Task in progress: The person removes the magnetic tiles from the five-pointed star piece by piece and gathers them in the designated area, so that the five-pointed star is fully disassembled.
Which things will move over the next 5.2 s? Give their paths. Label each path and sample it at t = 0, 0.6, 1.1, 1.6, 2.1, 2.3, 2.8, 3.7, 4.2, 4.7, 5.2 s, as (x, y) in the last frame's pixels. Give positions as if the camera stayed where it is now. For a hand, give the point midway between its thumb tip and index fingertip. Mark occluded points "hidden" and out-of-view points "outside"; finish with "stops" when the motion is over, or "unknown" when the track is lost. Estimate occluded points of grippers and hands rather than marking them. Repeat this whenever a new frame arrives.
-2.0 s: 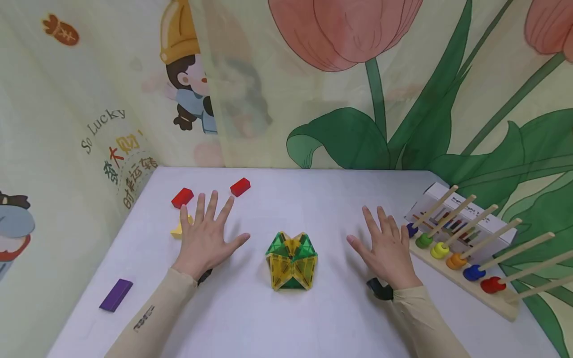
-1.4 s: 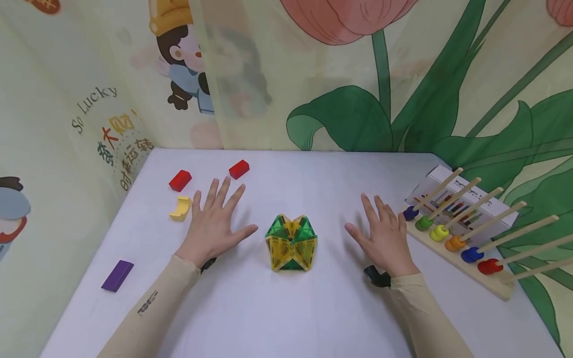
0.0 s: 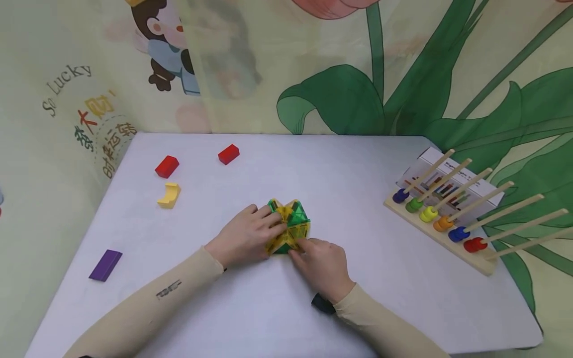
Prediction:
yellow triangular magnetic tile: (294, 238) (295, 232) (299, 234) (306, 244) (347, 226) stops
yellow triangular magnetic tile: (280, 241) (280, 241) (280, 241) (280, 241) (280, 241) (280, 241) (281, 223) (284, 253) (261, 296) stops
teal-green triangular magnetic tile: (285, 248) (285, 248) (285, 248) (285, 248) (285, 248) (285, 248) (286, 226) stops
left hand: (277, 237) (280, 235) (279, 236) (279, 236) (279, 235) (280, 233) (278, 224) (277, 221) stops
right hand: (292, 252) (294, 243) (297, 246) (312, 253) (354, 239) (355, 229) (285, 232) (296, 255) (275, 283) (282, 221) (282, 221)

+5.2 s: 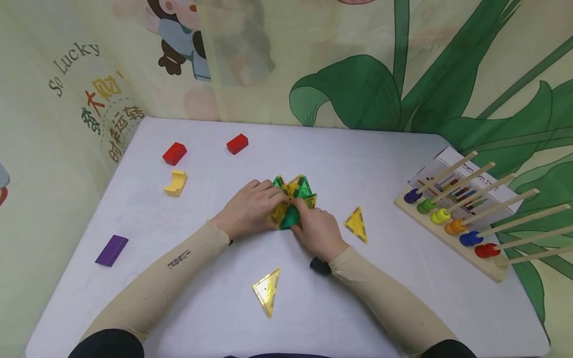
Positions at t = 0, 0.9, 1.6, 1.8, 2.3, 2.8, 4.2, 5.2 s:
teal-green triangular magnetic tile: (290, 219) (295, 241) (301, 282) stops
yellow triangular magnetic tile: hidden (280, 212) (280, 212) (280, 212) (280, 208) (280, 207) (295, 203) (320, 236)
left hand: (281, 214) (281, 213) (283, 213) (281, 211) (269, 181) (270, 190) (280, 204) (279, 204)
right hand: (290, 216) (296, 243) (297, 247) (293, 232) (281, 223) (280, 220) (291, 207) (322, 236)

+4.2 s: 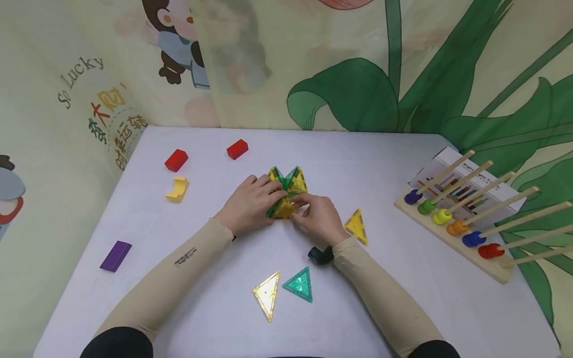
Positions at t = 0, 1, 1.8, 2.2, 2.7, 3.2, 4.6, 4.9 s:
yellow triangular magnetic tile: (291, 206) (314, 238) stops
yellow triangular magnetic tile: hidden hidden hidden hidden (282, 201) (283, 203) (263, 213) (243, 222)
yellow triangular magnetic tile: (283, 213) (283, 213) (283, 213) (283, 213) (282, 212) (282, 212) (279, 223) (286, 233)
left hand: (279, 208) (277, 207) (275, 207) (273, 206) (276, 205) (277, 205) (267, 218) (244, 222)
right hand: (290, 210) (322, 239) (287, 204) (285, 207) (287, 204) (284, 203) (284, 219) (287, 228)

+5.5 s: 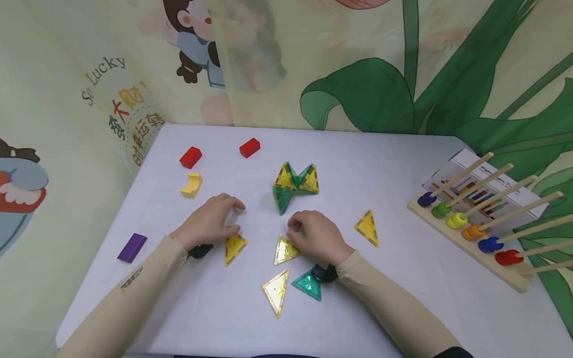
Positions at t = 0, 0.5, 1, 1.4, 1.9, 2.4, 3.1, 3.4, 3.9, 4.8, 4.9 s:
green triangular magnetic tile: (282, 199) (287, 194) (288, 197) (297, 202) (302, 204) (301, 203) (304, 201) (310, 196) (334, 185) (343, 185) (343, 185)
purple triangular magnetic tile: hidden hidden (283, 201) (290, 206) (296, 208) stops
yellow triangular magnetic tile: (285, 178) (286, 178) (280, 183) (281, 192) (282, 194) hidden hidden hidden hidden hidden hidden
yellow triangular magnetic tile: (310, 181) (310, 180) (302, 171) (296, 172) stops
left hand: (240, 218) (278, 180) (274, 187) (275, 197) (274, 197) (291, 201) (289, 203) (289, 203) (289, 203) stops
right hand: (287, 232) (284, 214) (291, 209) (299, 208) (303, 207) (299, 206) (302, 204) (307, 204) (339, 187) (295, 199) (295, 199)

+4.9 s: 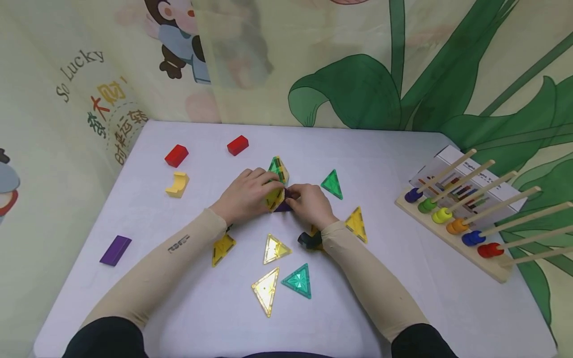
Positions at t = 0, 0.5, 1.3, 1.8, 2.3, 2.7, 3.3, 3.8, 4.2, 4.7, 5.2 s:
purple triangular magnetic tile: (285, 205) (283, 202) (289, 211) (281, 214) (309, 204) (308, 207) hidden hidden hidden (304, 212) (304, 212)
yellow triangular magnetic tile: (278, 200) (275, 200) (286, 208) (270, 203) (224, 207) (225, 214) stops
yellow triangular magnetic tile: hidden hidden (271, 197) (269, 192) (269, 192) (269, 192) (272, 194) (277, 193) (286, 190) (298, 172) (298, 170)
green triangular magnetic tile: (274, 166) (274, 166) (274, 166) (274, 166) (274, 166) (274, 166) (272, 172) (260, 177) stops
yellow triangular magnetic tile: (283, 169) (283, 169) (283, 169) (283, 169) (283, 169) (283, 169) (282, 171) (266, 174) stops
left hand: (275, 198) (274, 197) (271, 195) (274, 206) (222, 210) (250, 189) (260, 189) (261, 197) (259, 197) stops
right hand: (284, 197) (283, 198) (289, 205) (284, 209) (311, 198) (305, 200) (273, 200) (277, 196) (287, 195) (303, 171) (273, 194)

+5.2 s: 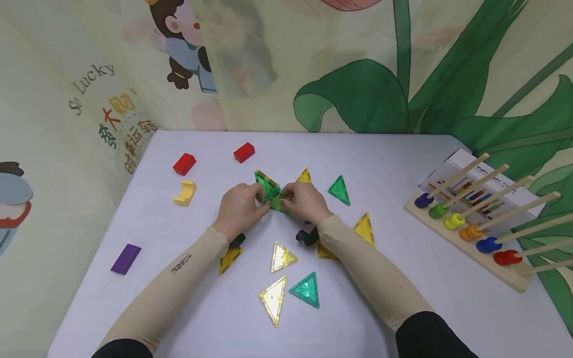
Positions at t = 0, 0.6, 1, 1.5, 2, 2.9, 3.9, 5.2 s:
light green triangular magnetic tile: (278, 204) (277, 202) (287, 196) (279, 212) (277, 219) stops
green triangular magnetic tile: (266, 186) (264, 186) (263, 186) (262, 185) (263, 186) (272, 198) (249, 196) hidden
green triangular magnetic tile: hidden hidden (266, 195) (266, 195) (267, 195) (280, 194) (279, 193) (275, 197)
yellow triangular magnetic tile: (270, 181) (268, 180) (267, 179) (268, 180) (269, 181) hidden (290, 192) (288, 196)
left hand: (263, 203) (261, 202) (261, 202) (259, 201) (259, 202) (266, 202) (245, 198) (273, 201)
right hand: (280, 200) (279, 198) (290, 192) (280, 208) (282, 203) (291, 194) (286, 193) (288, 198)

